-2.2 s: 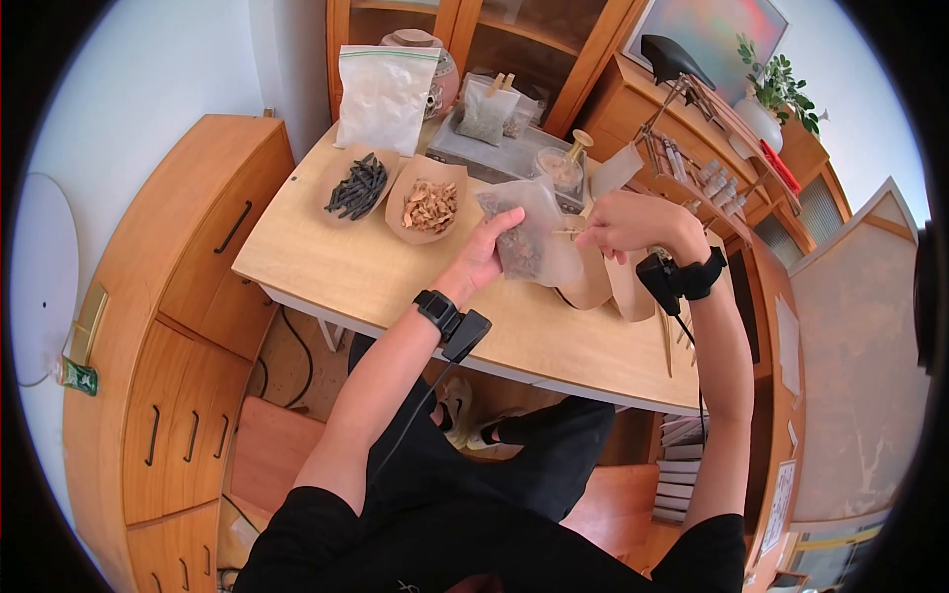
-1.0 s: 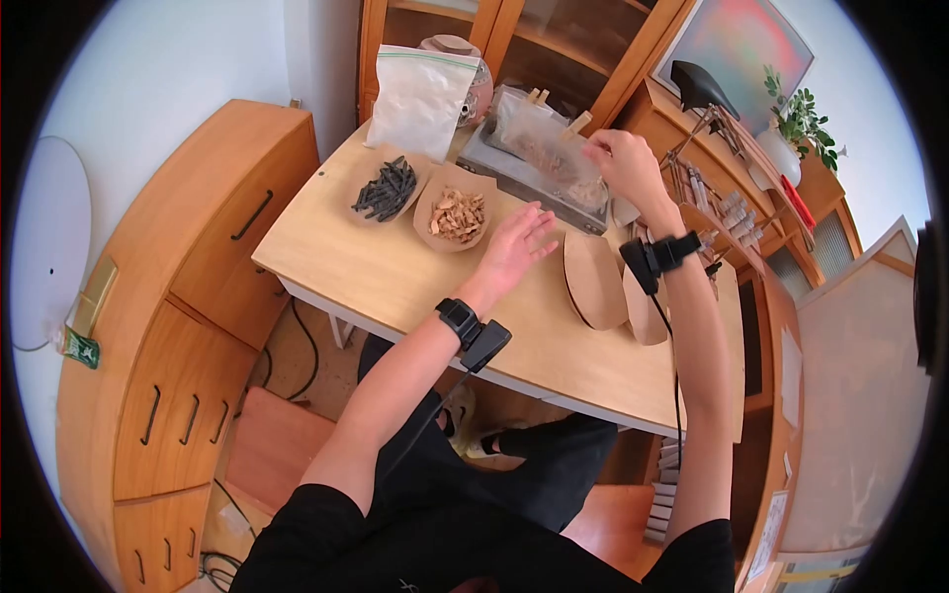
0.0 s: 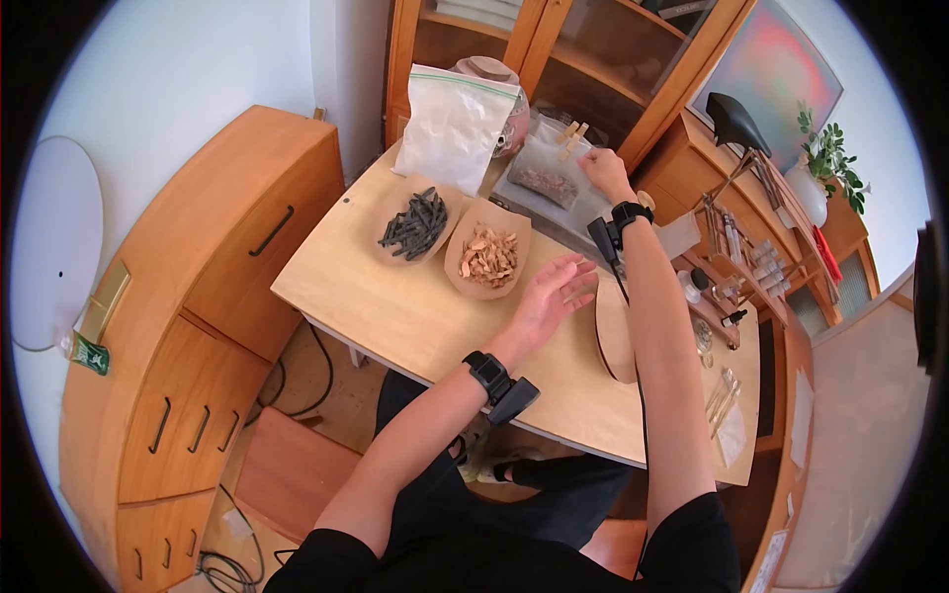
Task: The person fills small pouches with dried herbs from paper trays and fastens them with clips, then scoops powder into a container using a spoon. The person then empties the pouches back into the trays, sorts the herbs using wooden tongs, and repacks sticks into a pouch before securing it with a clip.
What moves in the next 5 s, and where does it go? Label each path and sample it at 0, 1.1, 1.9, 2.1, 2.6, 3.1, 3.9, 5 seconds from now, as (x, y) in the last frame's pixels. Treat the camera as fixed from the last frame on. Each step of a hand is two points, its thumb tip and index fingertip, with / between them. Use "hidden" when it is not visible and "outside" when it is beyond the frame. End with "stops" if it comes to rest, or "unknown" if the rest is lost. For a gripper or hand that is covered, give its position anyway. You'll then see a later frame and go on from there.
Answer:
translucent white pouch: (731, 431) (731, 431) (739, 429) (772, 419) (657, 310) (650, 304) (645, 340) (622, 366)
paper tray of black sticks: (414, 224) (414, 224) (414, 224) (414, 224) (414, 224) (414, 224) (414, 224) (435, 213)
left hand: (571, 264)/(581, 257) (570, 267)/(583, 259) (566, 267)/(580, 261) (574, 271)/(587, 265) (581, 275)/(604, 273) (585, 283)/(598, 280) (598, 309)/(611, 290) (455, 249)/(451, 230)
right hand: (578, 161)/(581, 162) (742, 324)/(744, 317) (734, 449)/(735, 452) (761, 445)/(761, 441) (667, 325)/(646, 327) (665, 310)/(639, 303) (644, 340)/(646, 311) (618, 391)/(620, 388)

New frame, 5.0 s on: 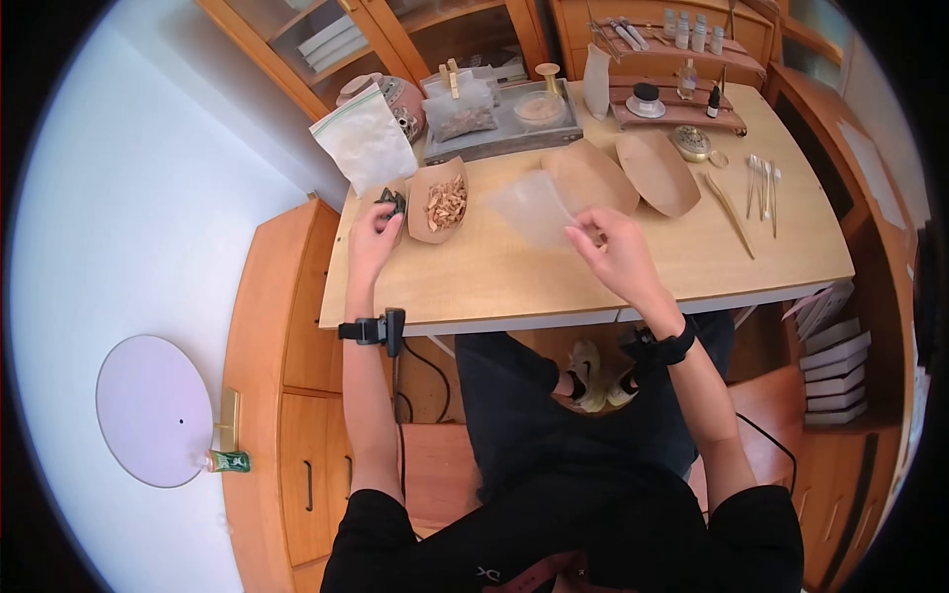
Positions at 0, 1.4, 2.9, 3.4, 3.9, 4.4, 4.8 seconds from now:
translucent white pouch: (531, 209) (664, 181) (432, 171) (429, 180) (439, 177) (445, 172) (431, 174)
paper tray of black sticks: (389, 205) (518, 226) stops
left hand: (401, 218)/(394, 208) (516, 280)/(513, 284) (390, 197)/(439, 143) (384, 195)/(431, 145) (401, 183)/(450, 145) (407, 180)/(458, 147) (401, 183)/(436, 150)
right hand: (569, 235)/(576, 232) (703, 230)/(690, 206) (459, 211)/(450, 189) (468, 221)/(458, 186) (468, 207)/(454, 194) (469, 204)/(459, 192) (599, 227)/(593, 202)

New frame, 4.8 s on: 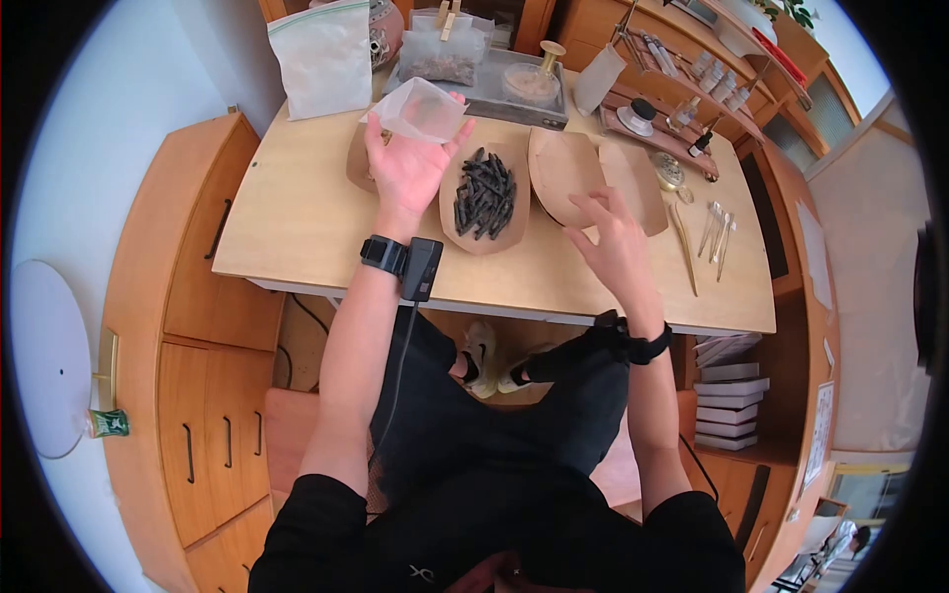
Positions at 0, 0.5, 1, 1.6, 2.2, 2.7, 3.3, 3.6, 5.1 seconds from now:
wooden tongs: (684, 248) (684, 248) (684, 248) (685, 249) (687, 251) (645, 198) (533, 186) (535, 186) (547, 161)
right hand: (576, 229)/(579, 202) (598, 233)/(600, 225) (607, 239)/(608, 226) (676, 236)/(679, 233) (691, 258)/(698, 256) (675, 233)/(680, 227) (542, 196)/(556, 178) (529, 189)/(536, 182) (560, 164)/(550, 155)

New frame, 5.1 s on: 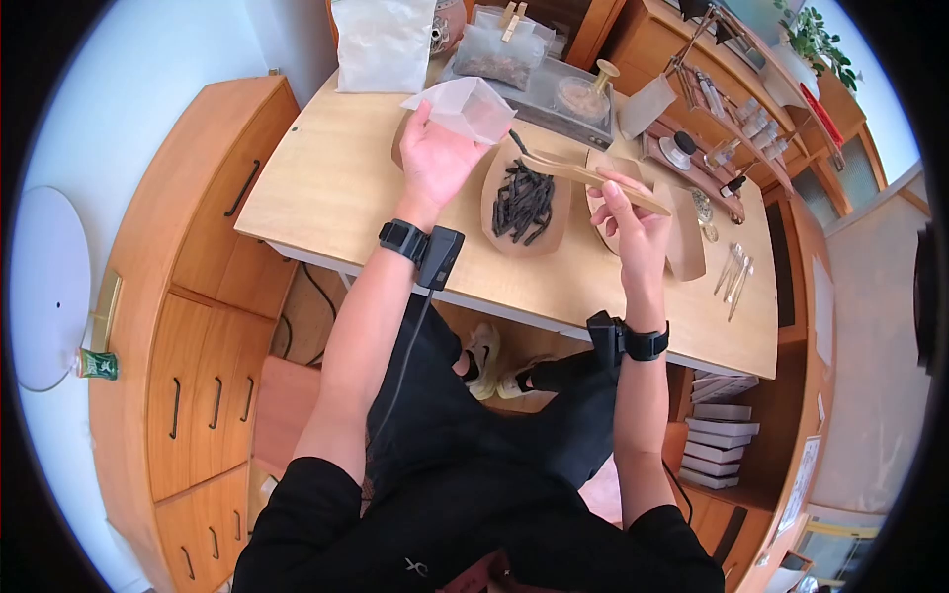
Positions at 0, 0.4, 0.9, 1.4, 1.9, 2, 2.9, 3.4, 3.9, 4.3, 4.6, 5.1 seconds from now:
wooden tongs: (596, 179) (601, 177) (609, 138) (567, 151) (535, 171) (558, 184) (582, 164) (622, 163) (563, 165) (616, 192) (597, 177) (606, 174)
black herb stick: (517, 142) (523, 133) (523, 69) (476, 101) (476, 133) (472, 138) (470, 135) stops
black herb stick: hidden hidden hidden hidden hidden hidden (533, 157) (534, 136) (481, 123) stops
right hand: (609, 184)/(600, 174) (607, 186)/(603, 170) (624, 151)/(619, 129) (574, 160)/(572, 138) (530, 186)/(525, 158) (556, 197)/(557, 169) (582, 159)/(580, 168) (645, 176)/(637, 156) (560, 179)/(560, 157) (615, 193)/(613, 184) (597, 172)/(597, 174) (610, 171)/(607, 166)

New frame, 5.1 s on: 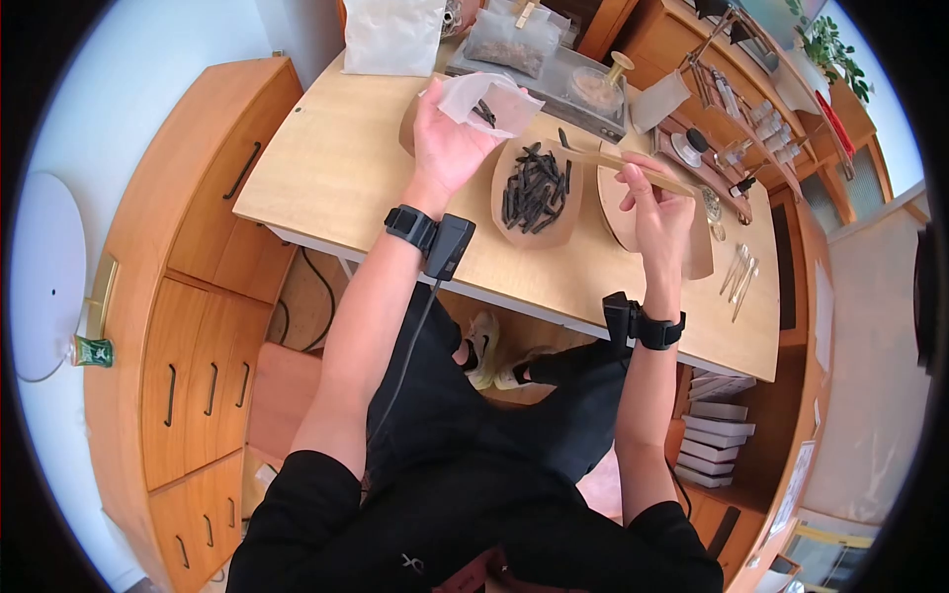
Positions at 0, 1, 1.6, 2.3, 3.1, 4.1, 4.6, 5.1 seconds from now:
wooden tongs: (623, 168) (613, 126) (605, 156) (631, 173) (604, 181) (634, 152) (632, 177) (603, 178)
black herb stick: (564, 138) (520, 52) (501, 115) (490, 105) (491, 106) hidden hidden hidden
left hand: (436, 79)/(492, 70) (441, 75)/(509, 85) (432, 77)/(498, 73) (432, 78)/(493, 73) (432, 78)/(494, 73) (438, 78)/(506, 76) (432, 78)/(495, 73) unknown
right hand: (628, 165)/(624, 160) (619, 138)/(620, 115) (599, 164)/(602, 144) (632, 172)/(630, 162) (594, 179)/(595, 178) (625, 147)/(604, 142) (624, 172)/(622, 167) (595, 174)/(598, 174)

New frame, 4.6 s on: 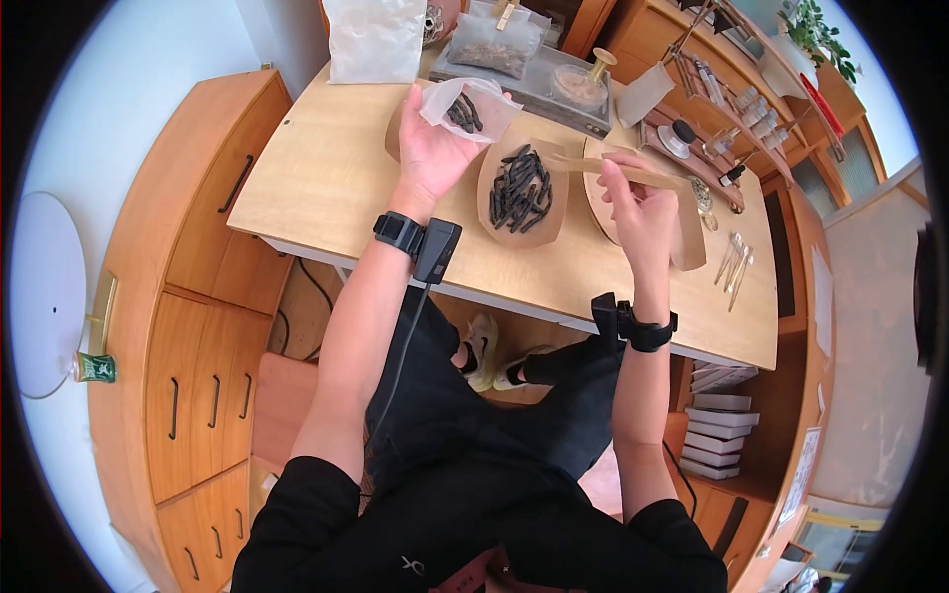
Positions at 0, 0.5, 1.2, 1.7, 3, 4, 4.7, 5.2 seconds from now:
translucent white pouch: (469, 110) (469, 110) (469, 111) (468, 109) (463, 110) (433, 121) (444, 107) (447, 98)
wooden tongs: (614, 170) (587, 173) (590, 145) (556, 117) (552, 102) (606, 64) (563, 86) (578, 87)
black herb stick: hidden hidden hidden hidden (539, 141) (552, 66) (517, 69) (457, 99)
right hand: (605, 166)/(605, 161) (578, 170)/(582, 169) (577, 143)/(582, 145) (545, 108)/(564, 123) (548, 102)/(561, 115) (590, 71)/(582, 66) (549, 98)/(540, 78) (565, 95)/(553, 77)

